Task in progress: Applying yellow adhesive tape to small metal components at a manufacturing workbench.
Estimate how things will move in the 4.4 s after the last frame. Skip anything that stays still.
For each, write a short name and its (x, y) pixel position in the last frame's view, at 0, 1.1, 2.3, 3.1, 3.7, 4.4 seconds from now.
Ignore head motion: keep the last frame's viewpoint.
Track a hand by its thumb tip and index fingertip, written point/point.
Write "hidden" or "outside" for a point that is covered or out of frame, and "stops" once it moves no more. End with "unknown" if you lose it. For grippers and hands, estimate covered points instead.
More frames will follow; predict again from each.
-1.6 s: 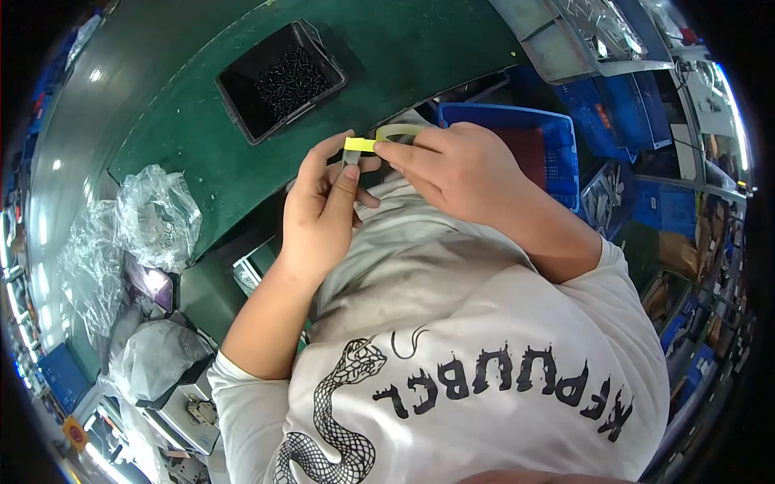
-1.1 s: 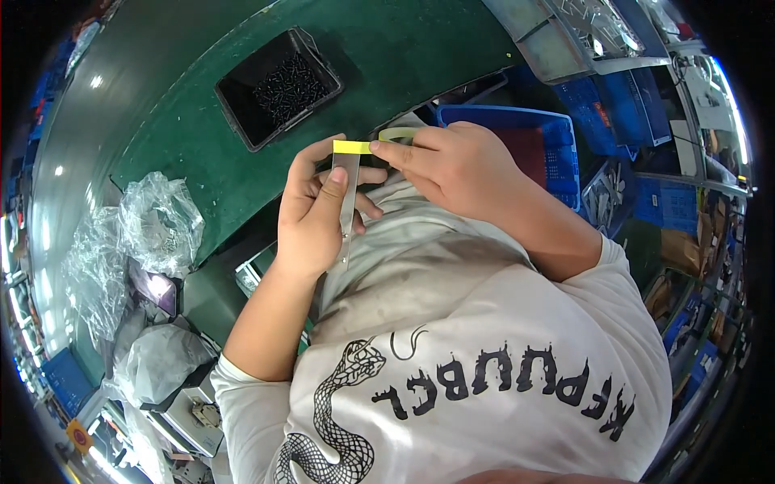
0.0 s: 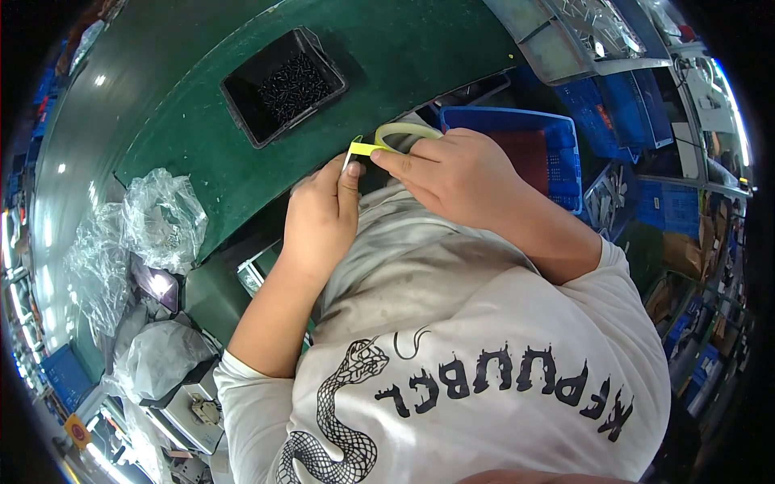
yellow tape roll: (407, 138) (411, 136) (365, 33) (362, 47) stops
flat metal strip: (348, 163) (345, 199) (339, 114) (351, 172) (339, 235) (428, 168)
left hand: (356, 165)/(352, 168) (333, 160)/(363, 168) (305, 53)/(296, 68) (292, 92)/(312, 92) (317, 152)/(327, 162) (427, 202)/(402, 112)
right hand: (406, 177)/(375, 156) (409, 167)/(380, 148) (343, 58)/(325, 51) (371, 185)/(369, 221) (354, 261)/(358, 256) (439, 210)/(443, 197)

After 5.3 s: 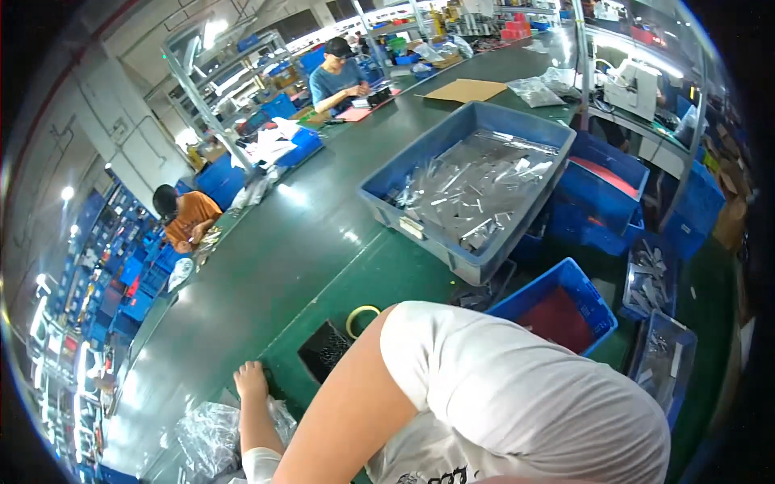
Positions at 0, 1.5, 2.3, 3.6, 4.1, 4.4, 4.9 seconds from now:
right hand: outside outside outside outside outside outside (454, 221)/(451, 215)

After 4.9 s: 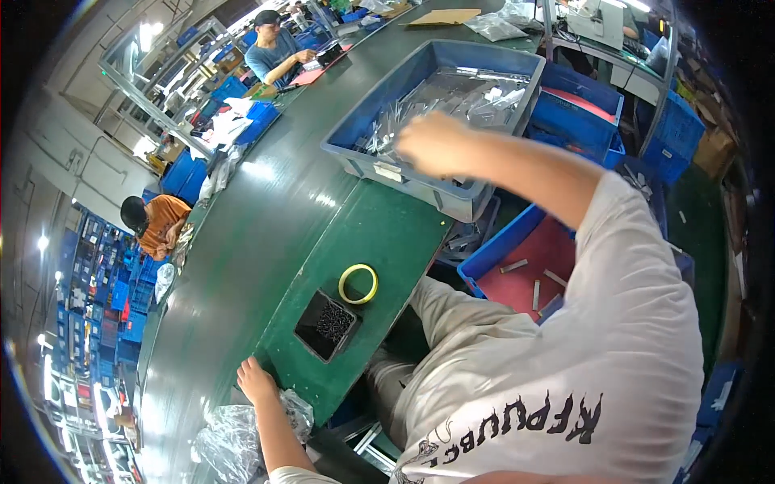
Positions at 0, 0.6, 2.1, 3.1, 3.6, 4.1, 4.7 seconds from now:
yellow tape roll: (357, 283) (357, 283) (403, 250) (393, 371) (396, 367) (396, 356) (403, 355)
flat metal strip: hidden (459, 135) (362, 377) (373, 401) (358, 396) (376, 404) (379, 403)
left hand: (258, 371)/(254, 364) (272, 369)/(259, 359) (377, 370)/(370, 371) (393, 385)/(373, 369) (379, 383)/(366, 372) (397, 390)/(380, 382) (396, 387)/(388, 382)
right hand: (422, 161)/(418, 156) (478, 109)/(476, 108) (401, 273)/(403, 265) (410, 390)/(387, 377) (418, 399)/(412, 390) (415, 387)/(400, 381) (416, 385)/(406, 380)

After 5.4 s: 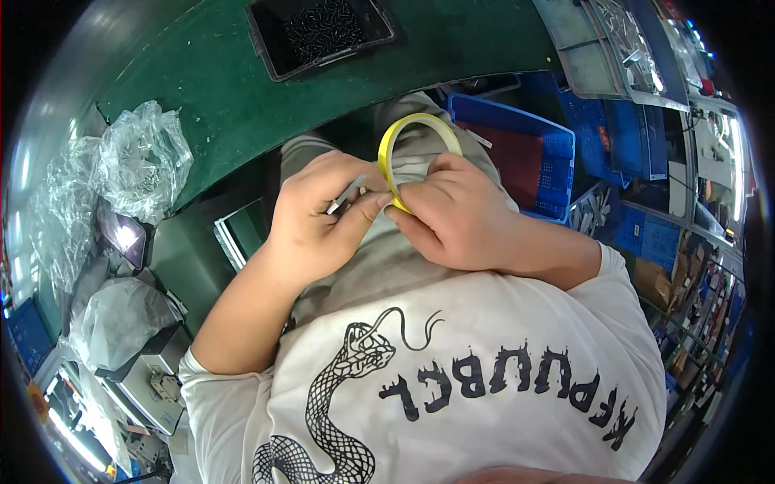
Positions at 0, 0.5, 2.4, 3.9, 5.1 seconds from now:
yellow tape roll: (419, 160) (418, 146) (414, 156) (414, 157) (409, 144)
flat metal strip: (346, 195) (337, 200) (357, 199) (365, 190) (332, 182)
left hand: (381, 199)/(384, 186) (366, 183)/(367, 166) (368, 194)/(363, 176) (369, 191)/(364, 173) (364, 192)/(356, 174)
right hand: (397, 218)/(402, 208) (394, 206)/(395, 186) (401, 209)/(399, 192) (402, 212)/(406, 200) (400, 182)/(389, 170)

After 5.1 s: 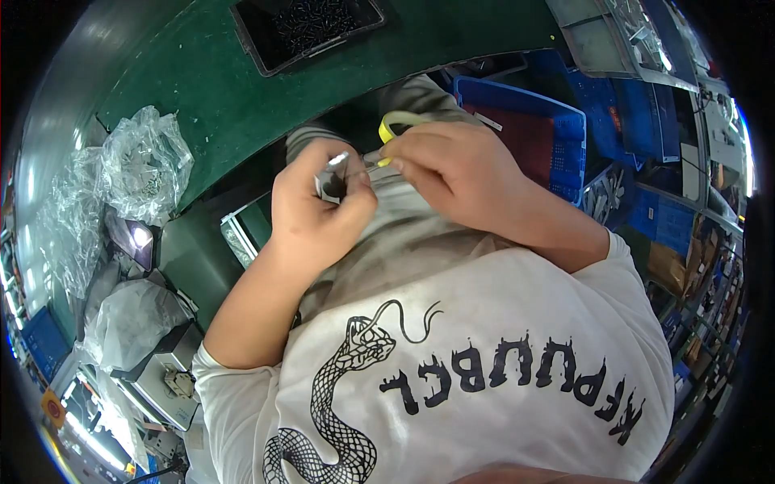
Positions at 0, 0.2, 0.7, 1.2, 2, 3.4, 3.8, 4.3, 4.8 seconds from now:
yellow tape roll: (409, 129) (392, 143) (390, 144) (391, 145) (414, 142) (406, 125) stops
flat metal strip: (332, 173) (341, 162) (361, 160) (363, 163) (370, 159) (342, 186) (343, 186) (339, 155) (341, 144)
left hand: (365, 182)/(356, 164) (347, 163)/(346, 142) (368, 165)/(366, 159) (376, 169)/(371, 163) (370, 171)/(363, 154) (345, 131)/(368, 139) (346, 133)/(361, 143) (370, 156)/(346, 137) (359, 147)/(338, 133)
right hand: (402, 169)/(390, 157) (402, 155)/(398, 147) (399, 154)/(401, 155) (398, 155)/(402, 154) (390, 152)/(394, 150) (420, 155)/(394, 135) (417, 158)/(394, 138) stops

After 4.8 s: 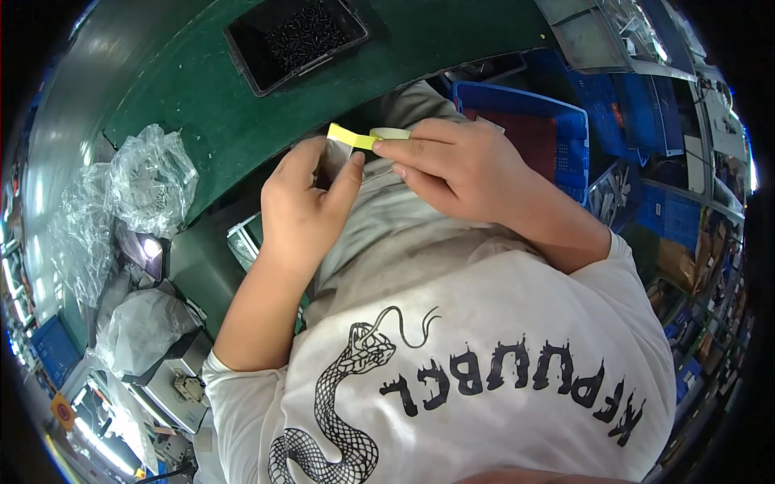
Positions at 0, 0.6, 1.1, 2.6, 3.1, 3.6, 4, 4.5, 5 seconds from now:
yellow tape roll: (397, 136) (399, 128) (399, 129) (389, 12) (391, 20) stops
flat metal strip: (337, 157) (340, 170) (338, 195) (315, 95) (301, 183) (407, 163) (478, 129) stops
left hand: (354, 159)/(334, 147) (326, 143)/(349, 142) (328, 146)/(357, 157) (303, 8)/(312, 36) (283, 78)/(309, 113) (450, 181)/(457, 125) (359, 175)/(361, 131) (363, 170)/(361, 136) (388, 188)/(380, 142)
right hand: (407, 168)/(383, 149) (413, 158)/(382, 136) (414, 158)/(385, 139) (389, 48)/(364, 37) (405, 157)/(386, 112) (459, 179)/(452, 163) (621, 109)/(629, 103) (608, 15)/(621, 25) unknown

